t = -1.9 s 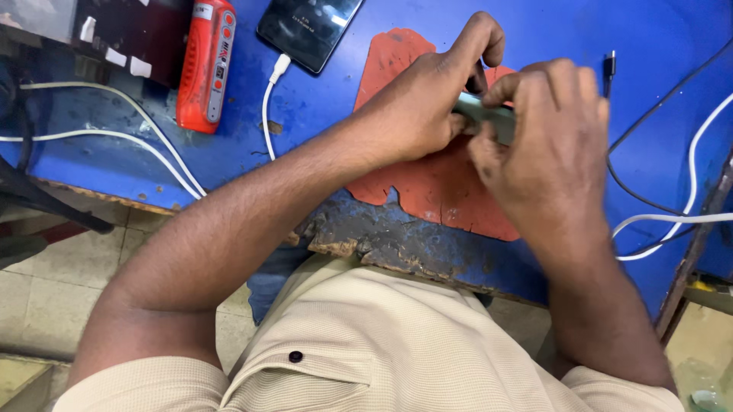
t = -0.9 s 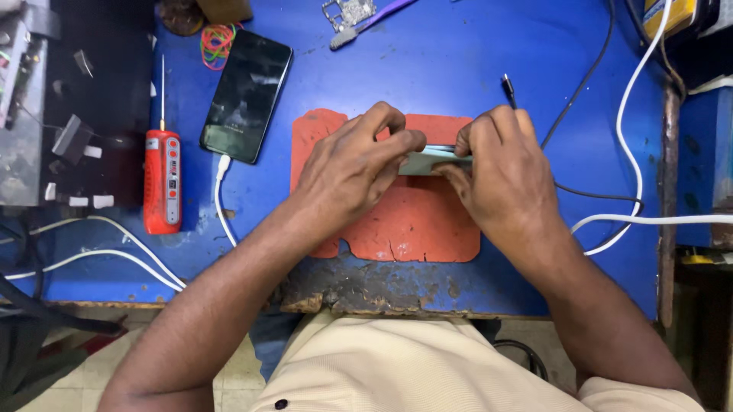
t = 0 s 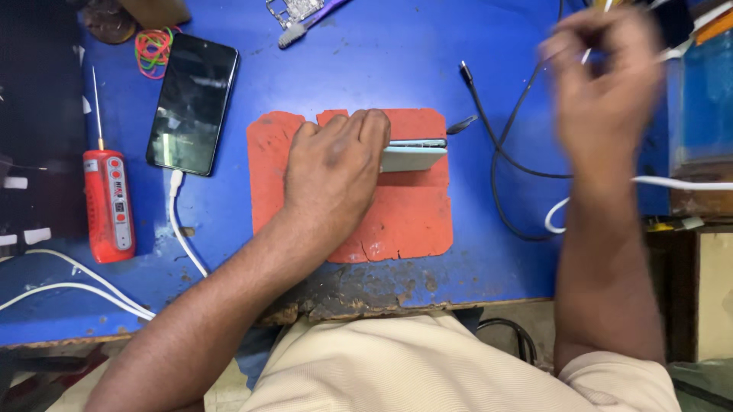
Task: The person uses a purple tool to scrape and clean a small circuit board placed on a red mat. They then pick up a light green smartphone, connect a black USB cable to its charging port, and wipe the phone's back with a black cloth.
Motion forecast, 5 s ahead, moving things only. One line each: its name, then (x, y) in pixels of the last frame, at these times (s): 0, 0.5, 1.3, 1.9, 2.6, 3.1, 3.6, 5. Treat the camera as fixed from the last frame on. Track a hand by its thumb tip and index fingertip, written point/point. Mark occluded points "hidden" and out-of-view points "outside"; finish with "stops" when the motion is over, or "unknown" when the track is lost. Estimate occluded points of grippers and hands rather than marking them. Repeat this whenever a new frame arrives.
light green smartphone: (392, 156) (391, 156) (400, 159) (395, 154) (393, 157) (391, 155) (387, 161) (405, 178)
thin black flexible sheet: hidden hidden (536, 125) (480, 120) (414, 133) (391, 133) (454, 152) (474, 131)
left hand: (372, 146)/(374, 140) (371, 150)/(375, 140) (377, 147)/(380, 137) (377, 156)/(367, 110) (392, 164)/(377, 109) (400, 165)/(382, 109) (382, 107)/(401, 91) (364, 121)/(434, 108)

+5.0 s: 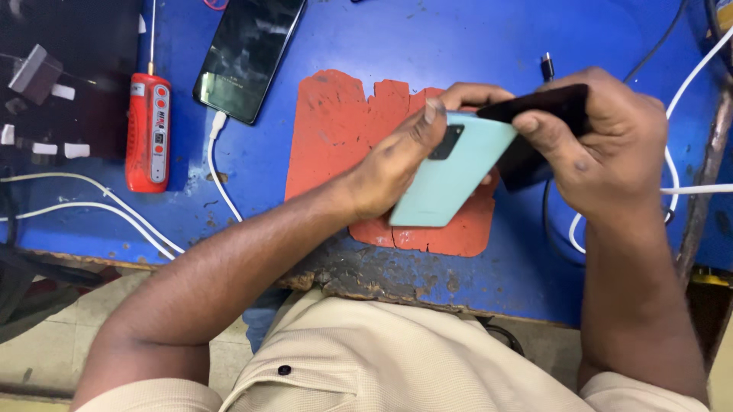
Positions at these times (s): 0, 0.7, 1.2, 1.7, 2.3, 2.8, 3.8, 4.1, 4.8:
light green smartphone: (449, 169) (449, 170) (449, 172) (450, 179) (450, 181) (449, 184) (456, 178) (452, 177) (431, 111)
thin black flexible sheet: (536, 135) (536, 128) (530, 122) (542, 128) (546, 123) (532, 111) (488, 89) (491, 92) (555, 108)
left hand: (424, 99)/(498, 100) (437, 97)/(503, 101) (433, 98)/(498, 117) (442, 106)/(510, 127) (444, 110)/(510, 131) (497, 169)/(507, 114) (495, 199)/(495, 128) (498, 193)/(496, 150) (376, 23)/(447, 66)
right hand: (519, 112)/(533, 108) (520, 103)/(532, 99) (509, 102)/(530, 101) (521, 120)/(531, 106) (518, 118)/(521, 98) (499, 111)/(496, 89) (478, 109)/(467, 100) (483, 107)/(469, 101) (522, 91)/(536, 81)

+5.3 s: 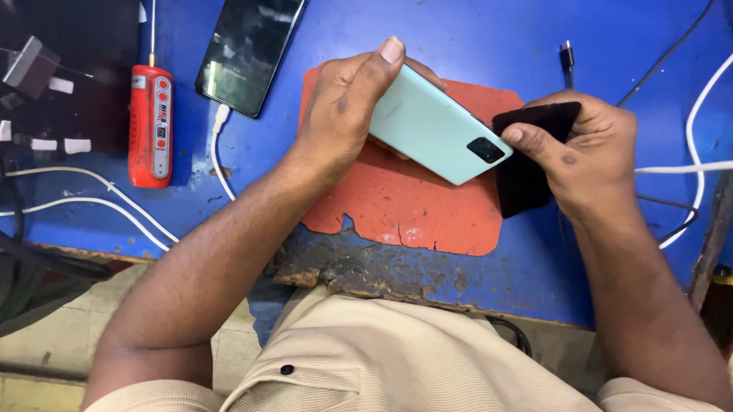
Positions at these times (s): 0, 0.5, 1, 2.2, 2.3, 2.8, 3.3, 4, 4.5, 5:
light green smartphone: (428, 122) (432, 129) (432, 127) (435, 137) (434, 139) (440, 143) (448, 147) (458, 144) (463, 153) (456, 149)
thin black flexible sheet: (531, 157) (524, 143) (528, 147) (535, 149) (532, 146) (516, 131) (503, 111) (527, 109) (515, 107) (525, 103)
left hand: (393, 46)/(436, 92) (395, 56)/(436, 98) (394, 54)/(434, 97) (402, 65)/(439, 107) (404, 68)/(438, 110) (412, 75)/(448, 114) (418, 82)/(433, 125) (420, 75)/(463, 104) (439, 83)/(439, 117) (422, 71)/(459, 103)
right hand: (508, 127)/(516, 122) (498, 111)/(510, 114) (503, 125)/(515, 123) (515, 147)/(522, 137) (510, 142)/(518, 133) (494, 126)/(510, 122) (466, 103)/(484, 92) (493, 100)/(510, 88) (479, 93)/(494, 81) (484, 83)/(506, 73)

